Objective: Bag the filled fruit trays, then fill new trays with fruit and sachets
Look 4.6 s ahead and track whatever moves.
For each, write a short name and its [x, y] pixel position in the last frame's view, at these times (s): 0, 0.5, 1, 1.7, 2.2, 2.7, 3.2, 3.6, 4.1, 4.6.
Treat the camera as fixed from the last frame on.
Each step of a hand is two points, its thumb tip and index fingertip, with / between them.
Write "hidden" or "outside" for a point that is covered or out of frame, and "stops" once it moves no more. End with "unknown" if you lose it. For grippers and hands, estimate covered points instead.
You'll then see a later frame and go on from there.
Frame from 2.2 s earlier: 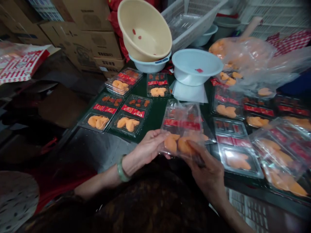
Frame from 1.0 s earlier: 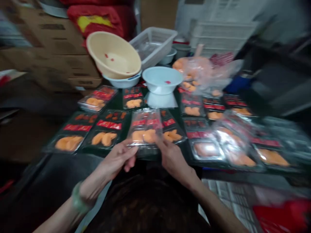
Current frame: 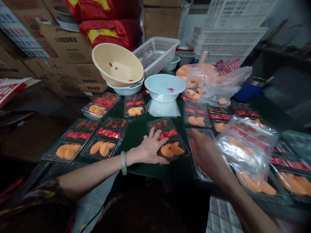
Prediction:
fruit tray with red sachets: [168, 139] [155, 141] [180, 154] [165, 135] [164, 130] [170, 145] [165, 191] [159, 186] [163, 167] [161, 154]
clear plastic bag: hidden hidden [164, 108] [164, 109] [165, 109] [160, 112] [162, 130] [161, 132] [163, 124] [163, 120]
left hand: [169, 165]/[170, 138] [154, 173]/[158, 140] [160, 114]/[162, 115] [161, 108]/[159, 109] [165, 112]/[163, 112] [162, 115]/[159, 119] [166, 136]/[164, 138] [161, 137]/[159, 138] [162, 130]/[170, 130] [155, 125]/[158, 123]
right hand: [193, 142]/[190, 134] [166, 134]/[168, 137] [192, 146]/[194, 147] [175, 128]/[178, 132] [171, 123]/[174, 125] [180, 135]/[182, 137] [176, 165]/[176, 158] [167, 161]/[168, 156] [175, 151]/[182, 140] [171, 140]/[173, 131]

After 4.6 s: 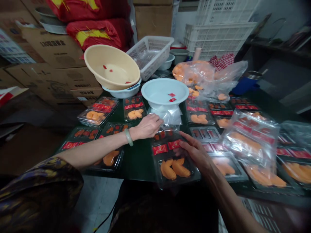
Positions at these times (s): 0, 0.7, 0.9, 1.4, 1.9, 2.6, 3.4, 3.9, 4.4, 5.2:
fruit tray with red sachets: [172, 159] [170, 156] [166, 158] [166, 166] [163, 147] [168, 142] [219, 132] [238, 127] [230, 122] [230, 122]
fruit tray with red sachets: [216, 153] [216, 153] [216, 153] [216, 153] [216, 153] [216, 153] [216, 153] [216, 153] [206, 153] [202, 168]
clear plastic bag: [166, 120] [167, 125] [164, 135] [160, 142] [161, 143] [167, 145] [221, 139] [239, 132] [229, 124] [229, 124]
left hand: [159, 127]/[161, 124] [150, 132]/[154, 129] [148, 152]/[154, 149] [148, 166]/[153, 166] [146, 170]/[155, 161] [126, 175]/[127, 168] [215, 149]/[210, 148] [198, 134]/[192, 136] unknown
right hand: [178, 142]/[178, 132] [182, 145]/[183, 135] [176, 147]/[182, 145] [174, 197]/[169, 168] [163, 172]/[165, 164] [158, 164]/[159, 165] [277, 220]/[263, 194] [260, 167]/[264, 157] [219, 170]/[220, 164] [212, 158]/[206, 153]

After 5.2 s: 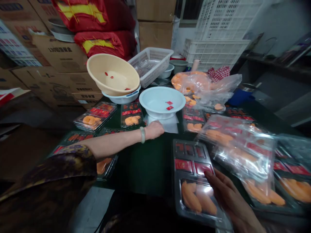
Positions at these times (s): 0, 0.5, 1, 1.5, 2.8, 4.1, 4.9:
fruit tray with red sachets: [195, 181] [184, 180] [182, 191] [183, 212] [176, 187] [165, 183] [160, 159]
clear plastic bag: [164, 124] [166, 128] [165, 137] [166, 142] [166, 143] [162, 154] [160, 156]
light blue plastic basin: [162, 102] [162, 102] [162, 109] [163, 113] stops
left hand: [158, 130]/[159, 133] [166, 122]/[160, 128] [165, 142]/[161, 144] [168, 151]/[163, 153] [152, 143]/[154, 144] [143, 175]/[145, 181] [139, 180]/[141, 188]
right hand: [205, 171]/[201, 165] [192, 165]/[183, 156] [186, 173]/[178, 168] [190, 193]/[179, 172] [187, 173]/[182, 153] [175, 172]/[179, 164] [162, 185]/[163, 178]

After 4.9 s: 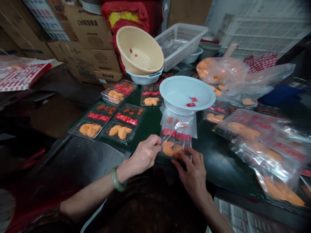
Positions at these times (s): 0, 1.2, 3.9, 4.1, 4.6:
fruit tray with red sachets: [176, 138] [181, 149] [298, 148] stops
fruit tray with red sachets: [215, 113] [215, 113] [219, 127] [206, 136] [209, 153]
clear plastic bag: [177, 135] [180, 152] [296, 150] stops
left hand: [156, 149]/[158, 156] [171, 168]/[167, 146] [217, 126]/[215, 122] [202, 136]/[198, 128] [183, 137]/[180, 132]
right hand: [175, 159]/[177, 154] [196, 210]/[189, 208] [219, 110]/[221, 115] [211, 115]/[214, 118] [216, 151]/[216, 147]

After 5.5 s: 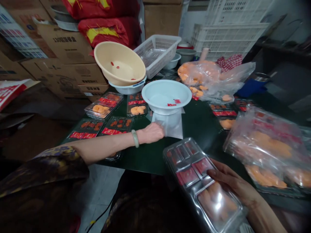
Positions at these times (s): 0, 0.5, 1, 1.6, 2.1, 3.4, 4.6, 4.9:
fruit tray with red sachets: [202, 184] [193, 183] [197, 182] [187, 174] [189, 171] [181, 186] [172, 182] [172, 176]
clear plastic bag: [168, 125] [169, 126] [169, 125] [168, 127] [169, 127] [172, 134] [168, 140] [169, 145]
left hand: [159, 133]/[158, 137] [162, 134]/[163, 135] [160, 137]/[163, 138] [169, 127]/[161, 129] [169, 130]/[165, 135] [163, 137]/[161, 133] [148, 144]/[146, 152] [151, 151]/[148, 158]
right hand: [210, 171]/[196, 159] [200, 166]/[187, 156] [203, 167]/[190, 161] [194, 159]/[182, 151] [198, 158]/[184, 148] [190, 173]/[186, 152] [186, 173]/[185, 154] [184, 166]/[185, 153]

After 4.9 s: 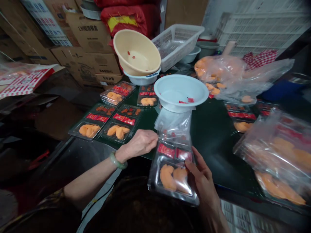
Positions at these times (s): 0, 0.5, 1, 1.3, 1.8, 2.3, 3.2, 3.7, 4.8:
fruit tray with red sachets: [173, 165] [173, 159] [178, 153] [171, 130] [162, 129] [160, 130] outside [294, 137] [216, 135]
clear plastic bag: [175, 136] [174, 131] [179, 139] [171, 130] [162, 130] [160, 131] [309, 144] [289, 142] [218, 143]
left hand: [157, 139]/[153, 145] [158, 144]/[154, 149] [165, 145]/[163, 149] [159, 155]/[158, 159] [153, 159]/[155, 163] [158, 138]/[157, 145] [291, 140]/[267, 133] [295, 129]/[287, 139] [218, 136]/[213, 142]
right hand: [187, 158]/[190, 147] [179, 156]/[189, 148] [180, 183]/[179, 167] [170, 152]/[172, 149] [162, 146]/[164, 147] [160, 152]/[164, 161] outside outside/[286, 145] [254, 135]/[258, 132]

